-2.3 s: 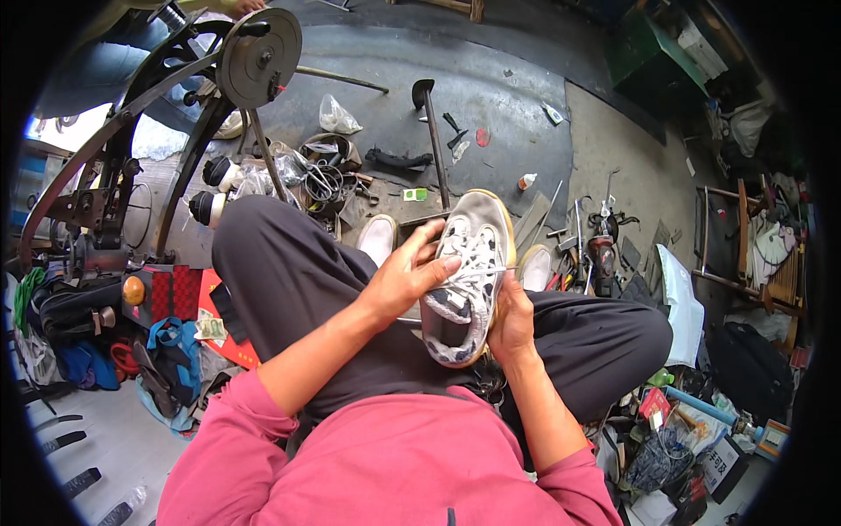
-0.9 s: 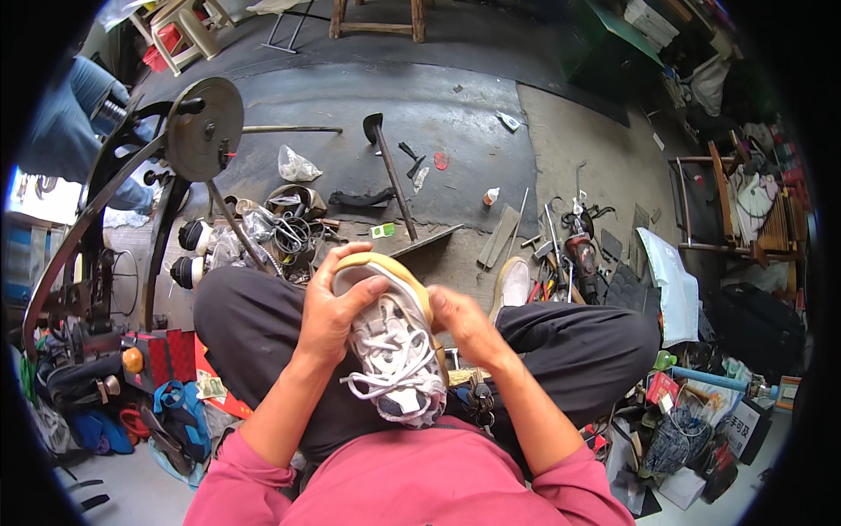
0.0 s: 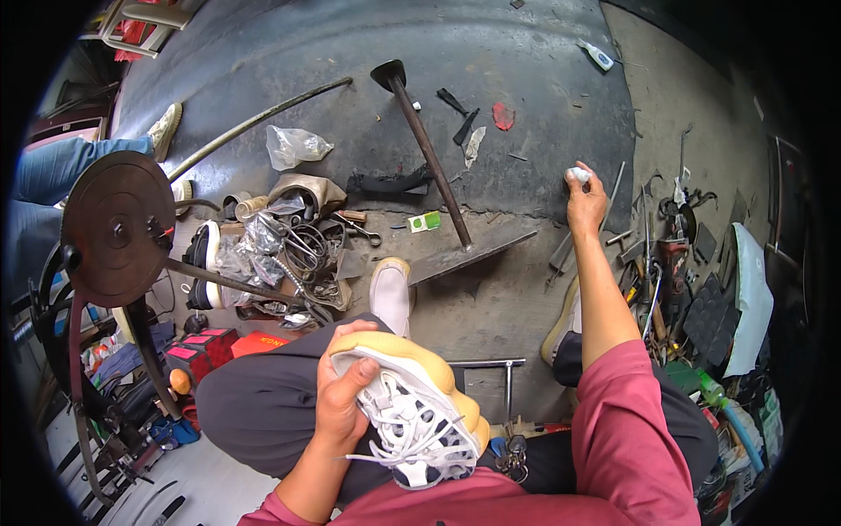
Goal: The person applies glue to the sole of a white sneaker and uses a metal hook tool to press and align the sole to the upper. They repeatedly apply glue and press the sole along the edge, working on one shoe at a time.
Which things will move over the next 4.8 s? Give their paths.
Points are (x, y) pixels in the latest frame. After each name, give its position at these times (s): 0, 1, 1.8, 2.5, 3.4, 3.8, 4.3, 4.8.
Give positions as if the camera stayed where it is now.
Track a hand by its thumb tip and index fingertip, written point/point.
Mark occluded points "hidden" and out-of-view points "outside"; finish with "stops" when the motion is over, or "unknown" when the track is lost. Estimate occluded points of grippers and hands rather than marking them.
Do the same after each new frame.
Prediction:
white sneaker with yellow sole: (414, 410) (400, 488) (404, 478) (408, 469) (409, 467) (409, 468) (412, 481) (415, 479)
small white glue bottle with red label: (577, 178) (443, 488) (434, 468) (450, 495) (434, 501) (444, 503) (448, 441) (446, 450)
left hand: (375, 361)/(369, 325) (371, 475)/(321, 429) (384, 462)/(367, 427) (395, 452)/(379, 419) (397, 450)/(380, 419) (397, 452)/(378, 420) (396, 475)/(376, 428) (398, 468)/(386, 425)
right hand: (568, 170)/(577, 162) (423, 471)/(427, 439) (423, 450)/(421, 427) (453, 477)/(472, 459) (437, 474)/(454, 471) (443, 478)/(464, 472) (446, 428)/(451, 402) (441, 436)/(446, 404)

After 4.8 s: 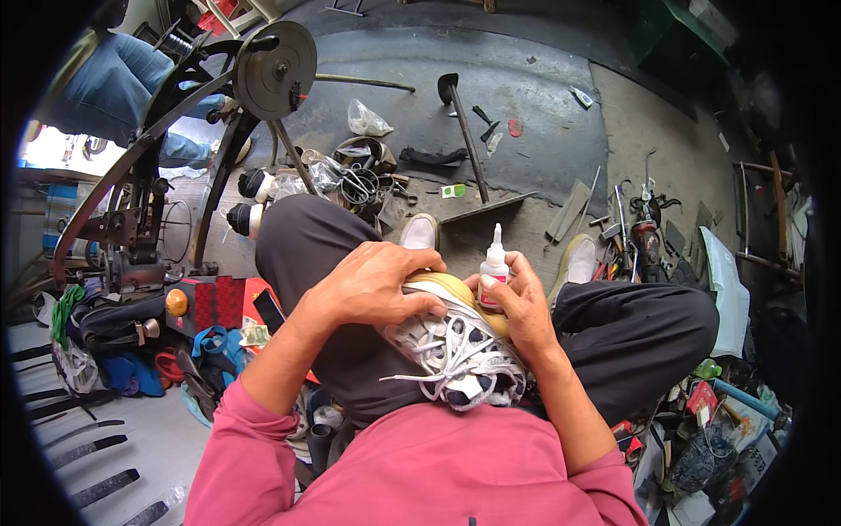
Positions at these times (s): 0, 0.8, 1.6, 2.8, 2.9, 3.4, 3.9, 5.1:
white sneaker with yellow sole: (455, 339) (452, 336) (456, 337) (443, 325) (443, 325) (447, 314) (448, 241) (482, 252)
small white glue bottle with red label: (494, 272) (497, 275) (497, 273) (492, 274) (493, 275) (514, 250) (561, 190) (548, 161)
left hand: (443, 311)/(434, 271) (445, 311)/(443, 265) (447, 311)/(447, 264) (457, 381)/(480, 349) (458, 380)/(478, 350) (447, 358)/(478, 337) (438, 298)/(474, 269) (479, 302)/(509, 280)
right hand: (484, 278)/(484, 263) (487, 278)/(480, 262) (486, 275)/(481, 260) (481, 276)/(478, 265) (481, 276)/(478, 264) (504, 248)/(500, 238) (552, 188)/(560, 180) (563, 239)/(566, 243)

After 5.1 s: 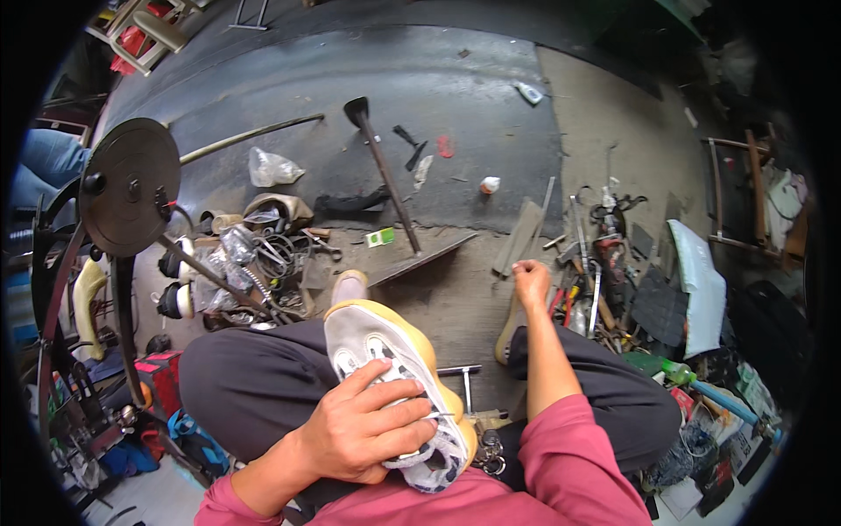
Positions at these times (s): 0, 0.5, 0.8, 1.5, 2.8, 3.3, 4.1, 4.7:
white sneaker with yellow sole: (398, 388) (390, 358) (389, 376) (358, 463) (351, 450) stops
thin metal hook tool with looped end: (524, 270) (516, 279) (520, 263) (482, 348) (456, 458) (465, 471) (458, 467) (442, 454)
left hand: (399, 445)/(429, 424) (398, 417)/(418, 398) (392, 436)/(418, 412) (363, 497)/(378, 491) (375, 500)/(370, 481) stops
right hand: (514, 264)/(519, 266) (513, 253)/(519, 258) (517, 249)/(518, 244) (507, 348)/(476, 346) (418, 462)/(410, 463) (422, 469)/(415, 472) (417, 466)/(409, 469) (401, 455)/(387, 456)

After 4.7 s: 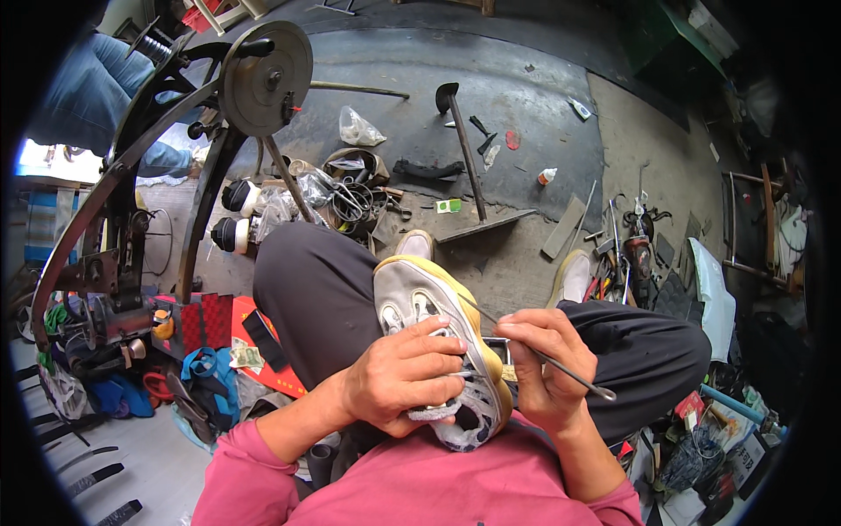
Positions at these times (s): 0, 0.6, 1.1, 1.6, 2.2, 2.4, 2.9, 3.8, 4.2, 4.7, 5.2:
white sneaker with yellow sole: (442, 350) (440, 351) (440, 350) (442, 353) (443, 353) (445, 354) (450, 357) (442, 356) (449, 344) (473, 358) (478, 336)
thin metal hook tool with looped end: (536, 348) (533, 339) (537, 346) (554, 377) (552, 385) (559, 382) (546, 304) (502, 308) (508, 305) (553, 314) (550, 300)
left hand: (453, 413)/(458, 385) (454, 414)/(457, 385) (451, 414)/(457, 385) (451, 416)/(456, 383) (445, 413)/(452, 384) (446, 413)/(453, 384) (441, 411)/(452, 382) (466, 440)/(454, 411) (474, 371)/(476, 343) (481, 410)/(483, 378) (503, 409)/(480, 409)
right hand: (508, 338)/(505, 327) (504, 326)/(499, 317) (511, 336)/(505, 326) (520, 361)/(520, 351) (520, 370)/(519, 361) (525, 370)/(526, 362) (532, 298)/(513, 289) (483, 302)/(454, 305) (489, 297)/(465, 308) (535, 310)/(496, 327) (530, 300)/(498, 324)

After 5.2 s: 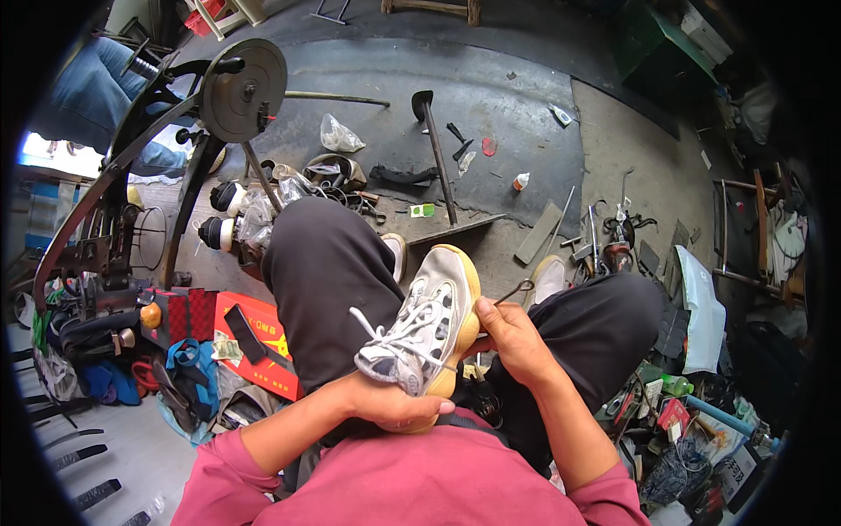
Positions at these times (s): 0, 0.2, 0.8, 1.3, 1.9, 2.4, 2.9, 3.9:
white sneaker with yellow sole: (426, 331) (418, 338) (420, 352) (419, 326) (417, 330) (419, 336) (422, 337) (426, 338)
thin metal hook tool with looped end: (502, 300) (499, 305) (500, 351) (492, 340) (494, 336) (570, 309) (544, 304) (554, 291)
left hand: (448, 406)/(428, 404) (440, 384)/(442, 372) (422, 410)/(438, 379) (422, 379)/(438, 350) (422, 375)/(435, 353) (419, 384)/(437, 354) (422, 385)/(441, 353) (423, 391)/(444, 357)
right hand: (479, 299)/(450, 322) (477, 308)/(449, 332) (469, 350)/(455, 351) (472, 332)/(464, 335) (469, 332)/(465, 313) (575, 278)/(556, 277) (548, 270)/(531, 273) (549, 259)/(536, 260)

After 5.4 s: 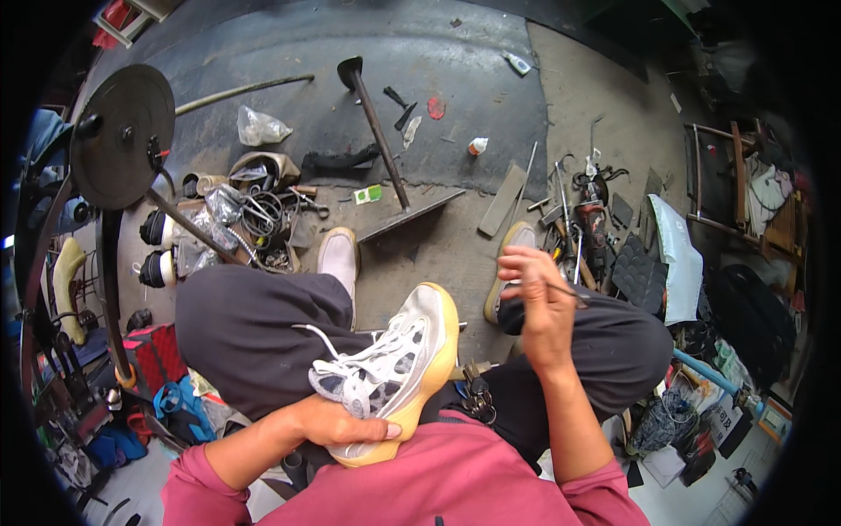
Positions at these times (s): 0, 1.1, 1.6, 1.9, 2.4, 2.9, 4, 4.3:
white sneaker with yellow sole: (392, 372) (382, 370) (391, 380) (398, 369) (411, 346) (409, 347) (400, 347) (395, 347)
thin metal hook tool with looped end: (555, 287) (464, 256) (483, 247) stops
left hand: (399, 431)/(414, 400) (395, 425)/(406, 397) (399, 434)/(411, 402) (405, 428)/(414, 401) (434, 410)/(449, 379) (437, 412)/(450, 381) (437, 405)/(439, 383) (425, 398)/(419, 379)
right hand: (525, 266)/(504, 264) (456, 261)/(465, 253) (449, 372)/(425, 378) (447, 360)/(432, 376) (454, 335)/(438, 354) (452, 333)/(438, 353) (442, 325)/(430, 346) (441, 326)/(428, 345)

